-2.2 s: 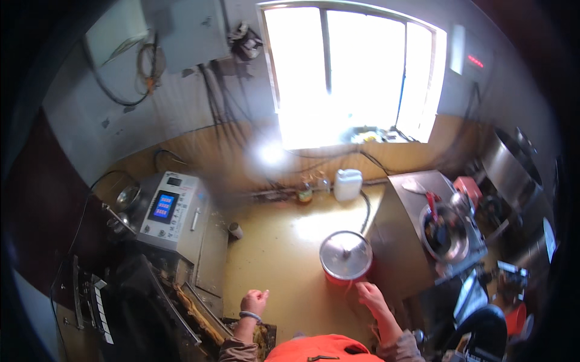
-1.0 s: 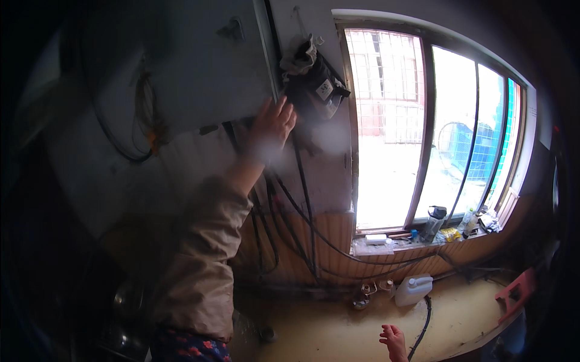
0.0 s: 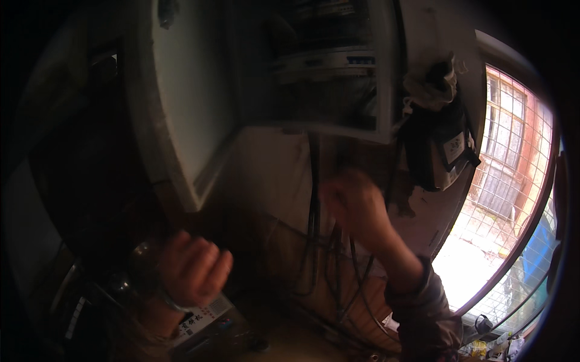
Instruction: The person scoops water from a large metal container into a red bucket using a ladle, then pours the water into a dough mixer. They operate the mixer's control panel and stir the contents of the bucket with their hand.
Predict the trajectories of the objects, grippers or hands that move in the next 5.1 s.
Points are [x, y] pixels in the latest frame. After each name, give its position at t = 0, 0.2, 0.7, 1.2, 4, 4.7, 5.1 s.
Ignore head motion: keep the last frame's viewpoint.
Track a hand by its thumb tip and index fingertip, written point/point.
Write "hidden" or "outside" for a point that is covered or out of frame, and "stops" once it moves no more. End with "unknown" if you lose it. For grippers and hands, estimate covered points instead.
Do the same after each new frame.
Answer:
left hand: [223, 263]/[225, 253] [232, 302]/[233, 296] [211, 339]/[210, 338] [209, 333]/[208, 334] outside outside outside
right hand: [334, 196]/[333, 193] [303, 94]/[304, 93] [284, 59]/[284, 58] [281, 53]/[282, 51] [319, 224]/[322, 212] [180, 334]/[177, 317] [178, 334]/[176, 320]

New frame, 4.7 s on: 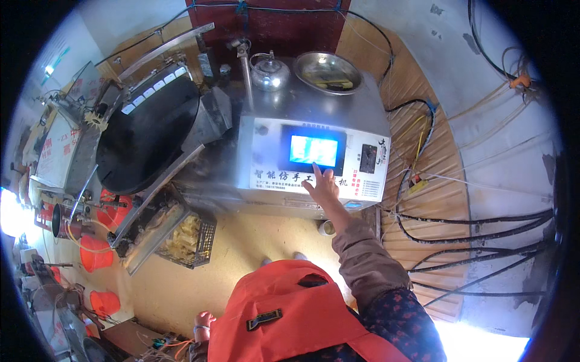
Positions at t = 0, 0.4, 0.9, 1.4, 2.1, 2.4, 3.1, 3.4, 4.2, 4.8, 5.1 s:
small crumpled white cloth: hidden hidden hidden hidden hidden hidden hidden hidden hidden [218, 329] [269, 287]
left hand: [213, 314]/[214, 314] [215, 311]/[215, 310] [220, 305]/[220, 304] [223, 318]/[223, 317] [223, 315]/[223, 314] [225, 317]/[224, 316] [253, 332]/[253, 330] outside outside [229, 342]/[219, 330] [258, 292]/[261, 292]
right hand: [304, 184]/[317, 163] [306, 185]/[315, 167] [322, 209]/[329, 192] [304, 182]/[314, 162] [317, 216]/[321, 216] [336, 245]/[339, 225] [308, 227]/[312, 225] [289, 244]/[291, 242] [293, 297]/[301, 295] [238, 345]/[226, 337] [276, 295]/[260, 298]

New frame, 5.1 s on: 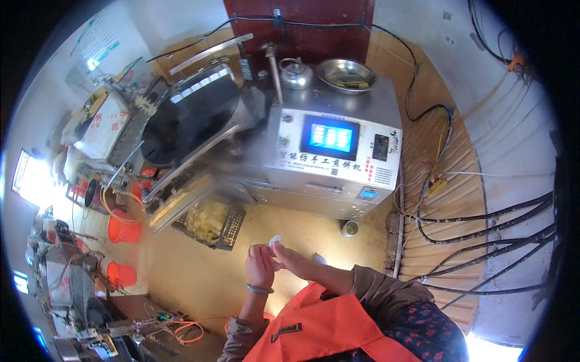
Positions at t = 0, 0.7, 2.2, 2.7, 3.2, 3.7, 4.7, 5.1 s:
small crumpled white cloth: [275, 243] [268, 229] [278, 199] [276, 210] [256, 221] [222, 259] [215, 288] [218, 288]
left hand: [264, 248]/[267, 250] [265, 231]/[262, 230] [284, 203]/[281, 196] [275, 205]/[281, 205] [254, 215]/[259, 215] [217, 252]/[220, 253] [208, 282]/[210, 281] [209, 283]/[212, 282]
right hand: [278, 245]/[264, 253] [317, 205]/[317, 188] [291, 197]/[280, 200] [277, 216]/[275, 212] [275, 223]/[269, 208] [296, 180]/[297, 184] [290, 120]/[289, 127] [291, 122]/[292, 128]

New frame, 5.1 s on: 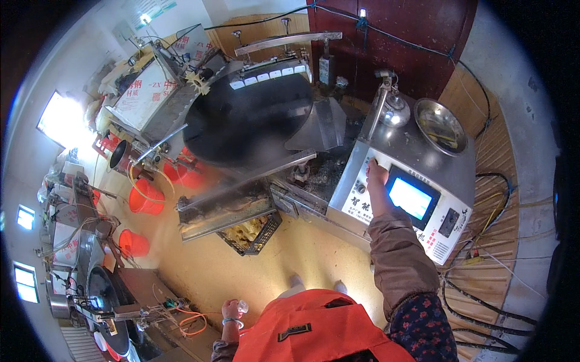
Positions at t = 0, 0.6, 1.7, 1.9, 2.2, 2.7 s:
small crumpled white cloth: [242, 308] [238, 311] outside outside outside outside
left hand: [235, 301]/[237, 300] [232, 305]/[234, 303] outside outside outside outside
right hand: [370, 159]/[368, 166] [368, 164]/[376, 169] outside outside outside outside

